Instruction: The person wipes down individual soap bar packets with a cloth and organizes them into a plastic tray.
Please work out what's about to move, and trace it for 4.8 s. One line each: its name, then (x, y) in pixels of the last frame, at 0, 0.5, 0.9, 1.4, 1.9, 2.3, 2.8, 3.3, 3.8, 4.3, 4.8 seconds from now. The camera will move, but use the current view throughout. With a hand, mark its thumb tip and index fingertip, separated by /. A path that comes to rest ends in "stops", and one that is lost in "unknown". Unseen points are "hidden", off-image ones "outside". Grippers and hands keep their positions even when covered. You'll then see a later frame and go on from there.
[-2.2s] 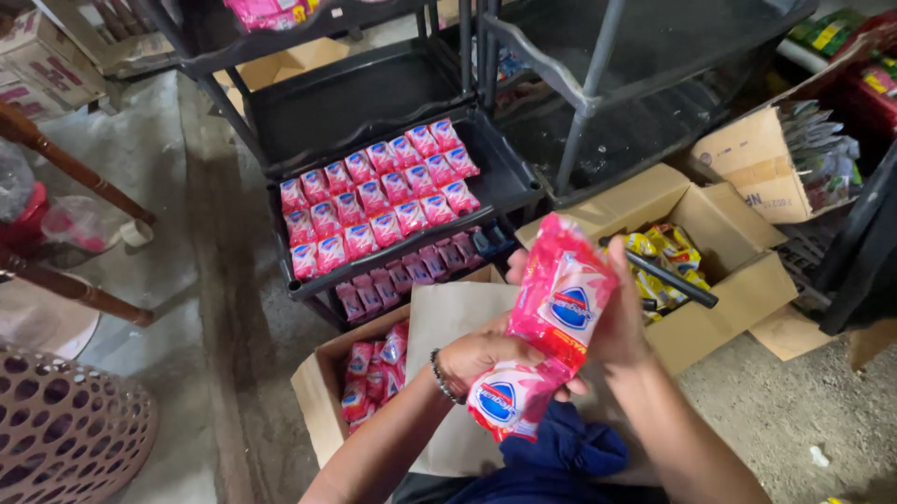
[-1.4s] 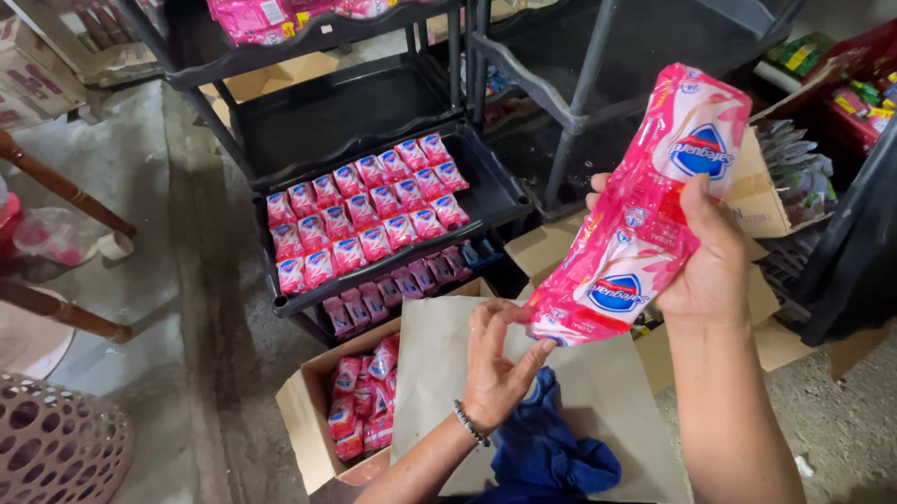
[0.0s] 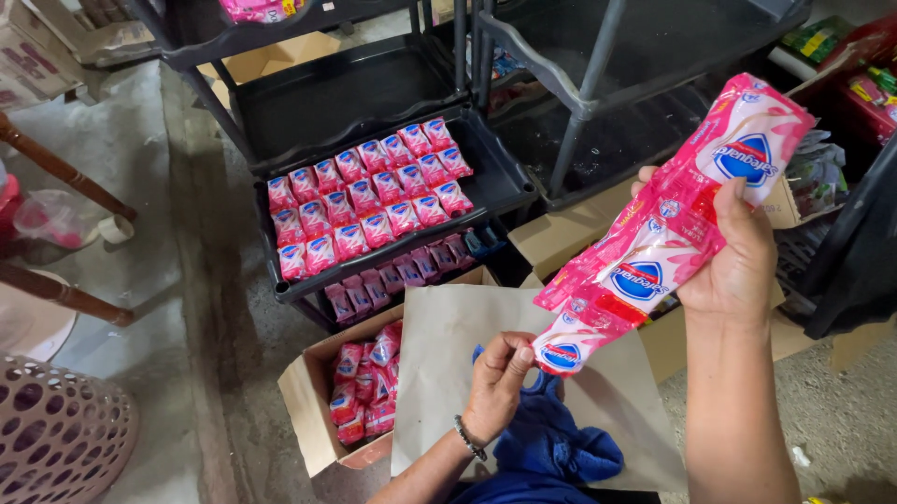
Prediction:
pink soap three-packet strip: (659, 245) (651, 233) (657, 237) (644, 237) (649, 238) (650, 243) (621, 237) (610, 243) (603, 254) (586, 268) (587, 268)
left hand: (527, 350)/(533, 352) (525, 347)/(536, 344) (530, 349)/(531, 350) (520, 343)/(554, 342) (549, 365)/(556, 366) (561, 388)/(564, 379) (530, 355)/(511, 322) (550, 337)/(548, 324) (542, 339)/(540, 336) (548, 320)/(547, 319) (554, 312)/(548, 296)
right hand: (740, 182)/(701, 157) (720, 175)/(692, 150) (738, 176)/(712, 152) (713, 180)/(690, 162) (719, 177)/(696, 156) (716, 175)/(695, 153) (653, 207)/(615, 182) (662, 230)/(600, 200) (649, 233)/(603, 203) (614, 247)/(570, 222) (614, 251)/(570, 225)

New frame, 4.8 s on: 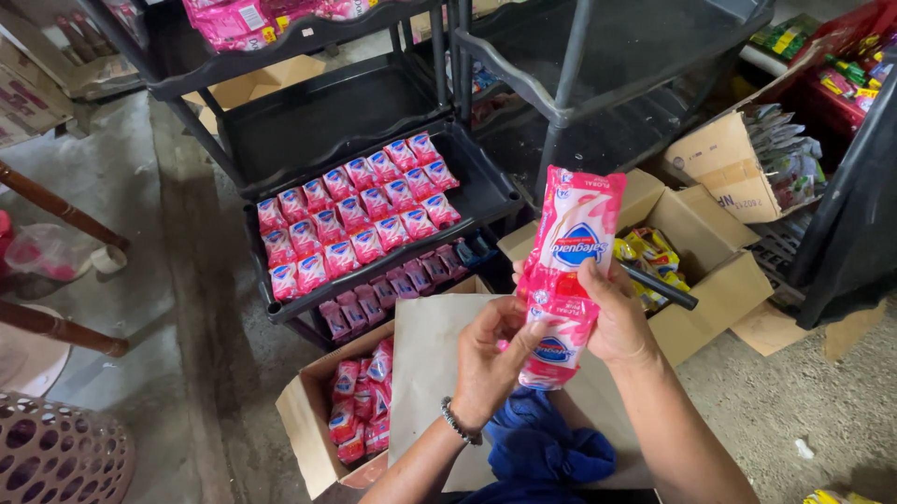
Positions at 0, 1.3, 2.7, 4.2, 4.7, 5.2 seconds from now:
pink soap three-packet strip: (568, 280) (532, 299) (527, 322) (581, 277) (569, 282) (557, 272)
left hand: (539, 325)/(532, 309) (492, 240)/(496, 236) (484, 252)/(486, 275) (581, 320)/(571, 279) (580, 345)/(568, 297) (542, 318)/(498, 264)
right hand: (590, 262)/(548, 238) (546, 306)/(521, 274) (530, 328)/(527, 273) (605, 280)/(579, 232) (587, 270)/(554, 233) (562, 259)/(562, 221)

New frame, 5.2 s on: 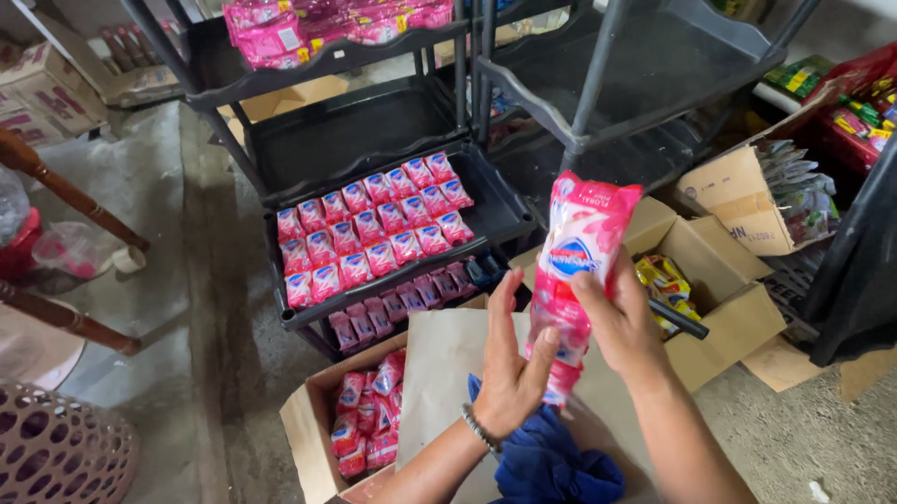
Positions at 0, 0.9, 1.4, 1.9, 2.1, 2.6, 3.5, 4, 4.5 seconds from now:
pink soap three-packet strip: (575, 287) (577, 316) (588, 293) (552, 295) (552, 303) (521, 266) (515, 270) stops
left hand: (558, 331)/(517, 277) (553, 295)/(580, 265) (583, 356)/(587, 313) (539, 300)/(560, 268) (540, 286)/(563, 270) (496, 259)/(529, 253) (488, 245)/(520, 235) (481, 243)/(515, 236) (477, 231)/(514, 227)
right hand: (580, 274)/(580, 239) (596, 250)/(580, 224) (614, 218)/(598, 201) (569, 224)/(560, 208) (572, 217)/(554, 208) (547, 327)/(562, 302) (547, 331)/(543, 322) (548, 358)/(543, 351) (543, 377)/(535, 376)

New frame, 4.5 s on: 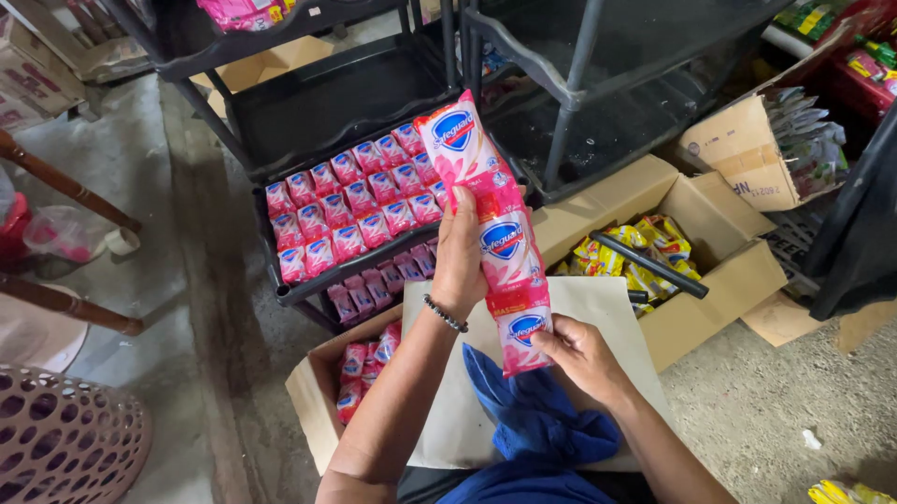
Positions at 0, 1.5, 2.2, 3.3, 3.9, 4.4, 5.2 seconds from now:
pink soap three-packet strip: (500, 235) (422, 125) (422, 135) (429, 136) (434, 150) stops
pink soap two-packet strip: (436, 138) (436, 138) (434, 109) (437, 91) stops
left hand: (460, 189)/(500, 184) (409, 95)/(402, 88) (406, 104)/(402, 98) (421, 106)/(417, 101) (425, 122)/(417, 114) (432, 120)/(417, 112) (416, 125)/(406, 98)
right hand: (535, 337)/(528, 336) (455, 140)/(457, 135) (438, 121)/(457, 118) (435, 168)/(440, 140) (442, 167)/(443, 146) (444, 163)/(450, 143) (450, 162)/(450, 147)

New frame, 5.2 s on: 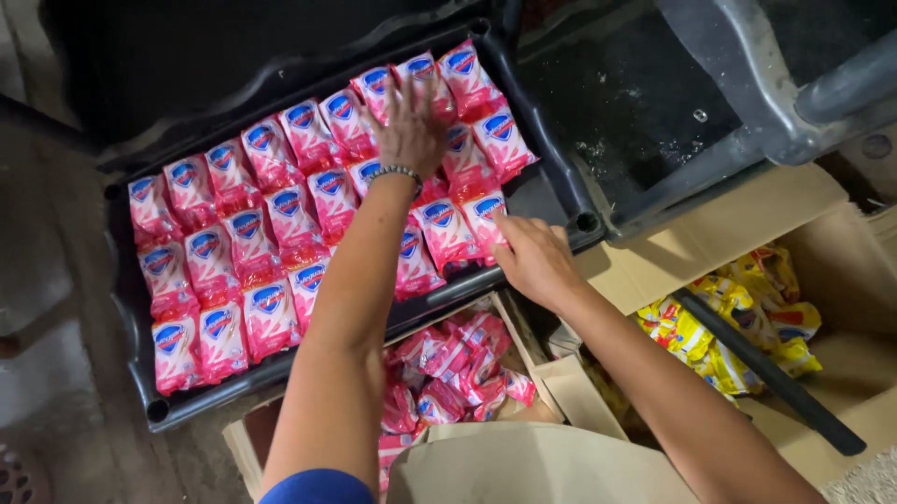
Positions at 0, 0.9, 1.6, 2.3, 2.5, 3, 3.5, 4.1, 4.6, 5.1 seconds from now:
pink soap three-packet strip: (467, 164) (446, 185) stops
beige paper sheet: (533, 469) (533, 469) (533, 469) (544, 479) (554, 493) outside outside stops
left hand: (435, 127)/(418, 71) (511, 156)/(516, 139) (518, 163)/(522, 136) (477, 452)/(462, 417) (489, 444)/(479, 415) (520, 484)/(526, 444) (423, 297)/(418, 283) (437, 291)/(431, 294) (456, 291)/(454, 271) (486, 291)/(481, 254)
right hand: (496, 246)/(498, 210) (498, 246)/(507, 237) (497, 247)/(509, 242) (531, 339)/(527, 315) outside outside outside outside outside outside

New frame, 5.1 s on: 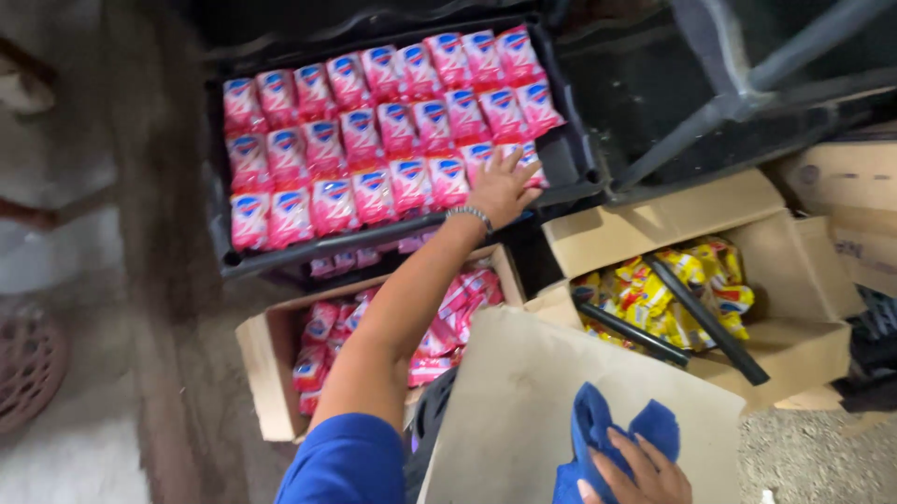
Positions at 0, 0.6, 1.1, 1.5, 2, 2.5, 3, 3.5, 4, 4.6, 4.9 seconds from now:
blue cloth: (610, 437) (606, 443) (626, 465) (647, 476) (640, 485) outside outside outside outside outside outside
long pink soap packet strip: hidden (367, 376) (367, 376) (368, 381) (343, 366) (310, 412) outside hidden outside outside outside
left hand: (536, 193)/(536, 164) (368, 386)/(367, 390) (377, 386)/(362, 354) (368, 386)/(364, 368) (358, 373)/(342, 349) (333, 388)/(312, 358) (346, 396)/(302, 321) unknown
right hand: (587, 479)/(596, 451) (584, 457)/(593, 435) outside/(600, 502) outside/(628, 489) outside/(627, 503) outside outside outside outside outside outside

